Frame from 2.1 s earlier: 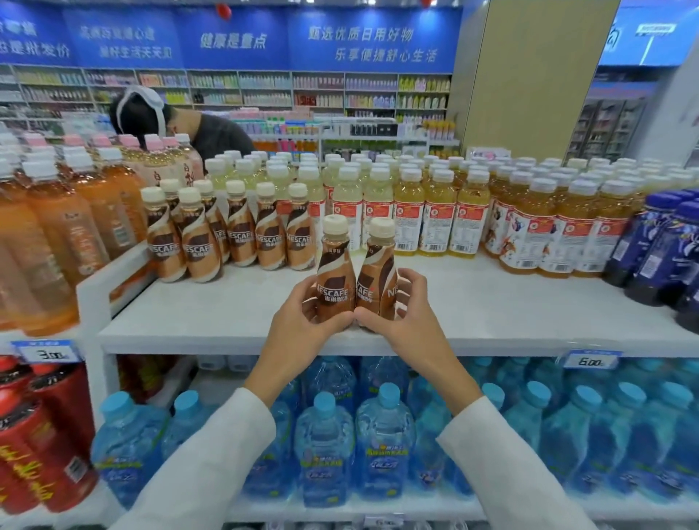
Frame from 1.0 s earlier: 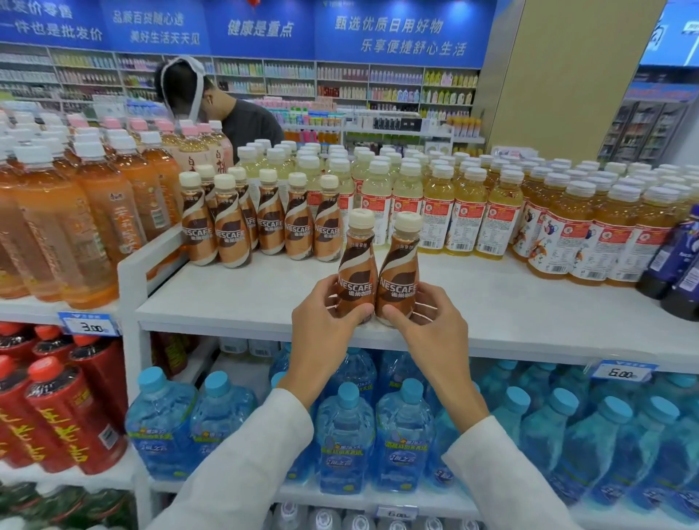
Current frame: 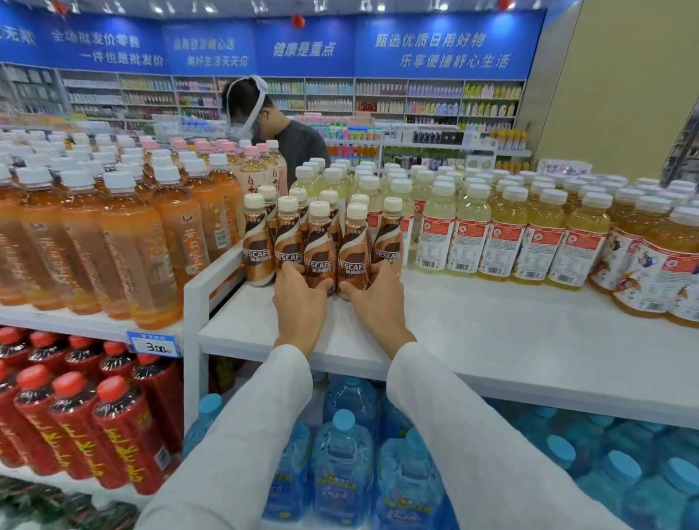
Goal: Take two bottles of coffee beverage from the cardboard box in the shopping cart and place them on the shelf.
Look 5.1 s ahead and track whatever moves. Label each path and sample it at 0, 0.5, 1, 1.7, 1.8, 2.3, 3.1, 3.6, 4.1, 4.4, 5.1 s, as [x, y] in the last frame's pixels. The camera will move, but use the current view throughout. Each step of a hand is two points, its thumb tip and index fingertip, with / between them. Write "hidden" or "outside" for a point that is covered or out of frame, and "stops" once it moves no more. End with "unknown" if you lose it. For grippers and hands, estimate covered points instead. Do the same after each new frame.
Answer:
left hand: [331, 279]/[306, 269] [330, 277]/[307, 267] [334, 280]/[308, 273] [313, 394]/[307, 378] [296, 440]/[291, 419] outside outside outside outside outside outside
right hand: [342, 282]/[365, 268] [344, 281]/[366, 268] [345, 286]/[368, 272] [383, 397]/[380, 365] [375, 440]/[365, 400] outside outside outside outside outside outside

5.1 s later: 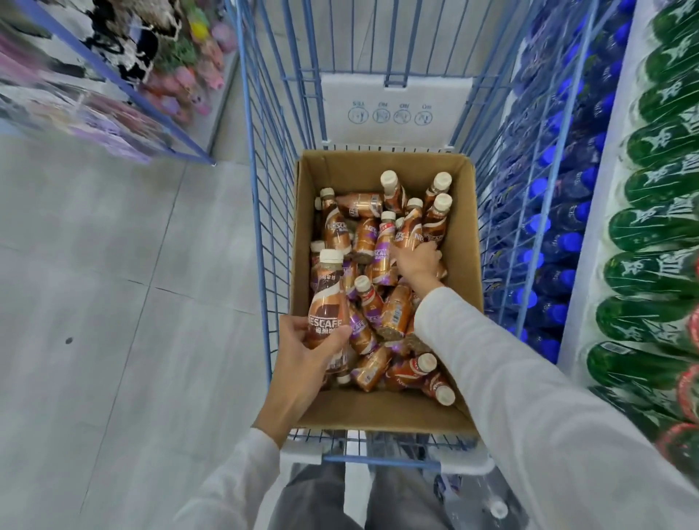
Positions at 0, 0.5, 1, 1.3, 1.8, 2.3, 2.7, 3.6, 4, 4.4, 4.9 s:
brown Nescafe coffee bottle: [327, 303] [412, 372] hidden hidden hidden hidden hidden hidden hidden hidden hidden
brown Nescafe coffee bottle: [410, 229] [505, 384] hidden hidden hidden hidden hidden hidden hidden hidden hidden
left hand: [351, 327]/[315, 317] [430, 411]/[377, 377] unknown
right hand: [390, 248]/[424, 247] [458, 410]/[505, 402] unknown

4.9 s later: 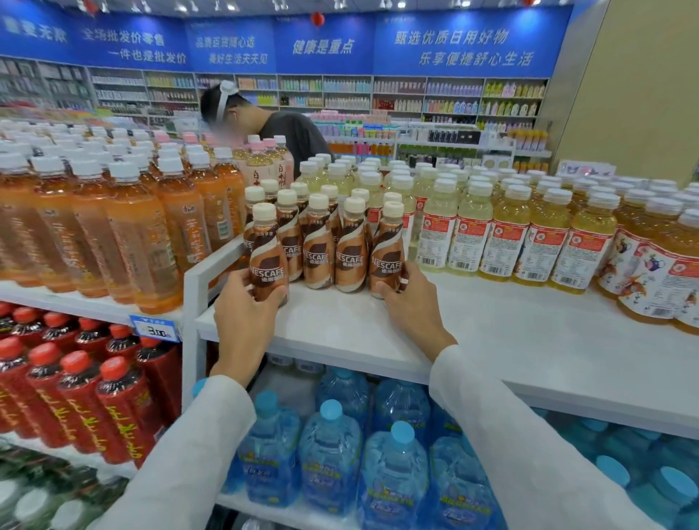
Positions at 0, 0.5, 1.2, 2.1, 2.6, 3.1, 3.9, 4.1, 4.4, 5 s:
brown Nescafe coffee bottle: [268, 256] [247, 246] stops
left hand: [285, 285]/[253, 269] [260, 274]/[230, 257] [256, 275]/[224, 263] [261, 282]/[224, 270] [243, 377]/[226, 364] outside outside outside outside unknown
right hand: [377, 284]/[392, 263] [374, 282]/[389, 262] [375, 282]/[391, 258] [376, 283]/[400, 259] [379, 364]/[385, 328] outside outside outside outside outside

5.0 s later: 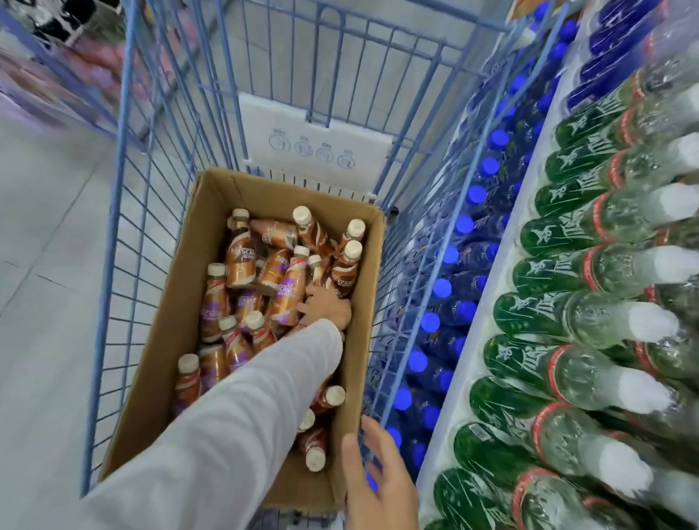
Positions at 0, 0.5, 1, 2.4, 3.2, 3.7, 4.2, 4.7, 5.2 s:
brown Nescafe coffee bottle: [299, 308] [273, 306] [161, 371] outside hidden hidden hidden hidden hidden
right hand: [341, 436]/[356, 417] [321, 328]/[332, 314] [290, 240]/[330, 231] unknown

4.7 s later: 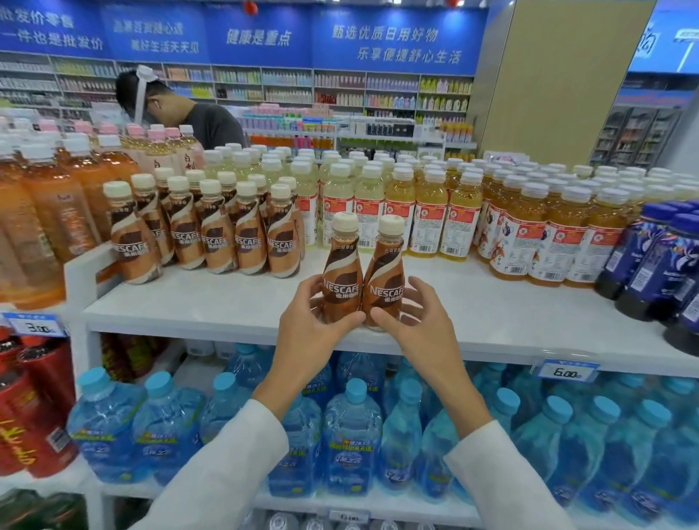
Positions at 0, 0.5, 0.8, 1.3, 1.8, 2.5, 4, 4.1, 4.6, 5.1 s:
brown Nescafe coffee bottle: [342, 272] [293, 268] [206, 255] [170, 238] [168, 235] [166, 237] hidden hidden hidden hidden
brown Nescafe coffee bottle: [383, 274] [331, 270] [242, 256] [201, 238] [203, 234] [202, 237] hidden hidden hidden hidden
left hand: [361, 312]/[330, 277] [311, 303]/[281, 274] [220, 289]/[189, 271] [183, 270]/[151, 254] [181, 269]/[151, 259] [179, 277]/[152, 267] outside outside outside outside
right hand: [372, 312]/[398, 280] [317, 307]/[345, 290] [222, 289]/[254, 270] [185, 270]/[217, 256] [188, 267]/[219, 253] [195, 277]/[224, 258] outside outside outside outside

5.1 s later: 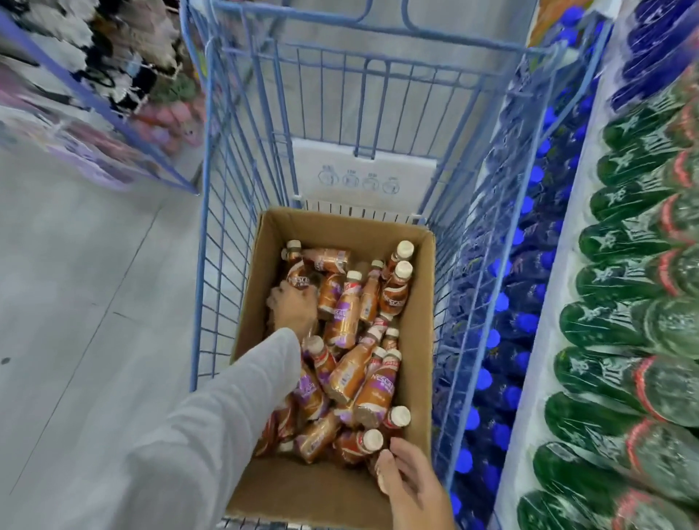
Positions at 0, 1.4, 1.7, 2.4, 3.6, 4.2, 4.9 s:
brown Nescafe coffee bottle: [296, 271] hidden [235, 420] [186, 478] hidden hidden hidden
brown Nescafe coffee bottle: [327, 260] [318, 260] [316, 265] [353, 445] hidden hidden hidden
right hand: [373, 454]/[380, 444] [323, 275]/[338, 254] [316, 278]/[330, 254] [314, 515]/[377, 454] unknown

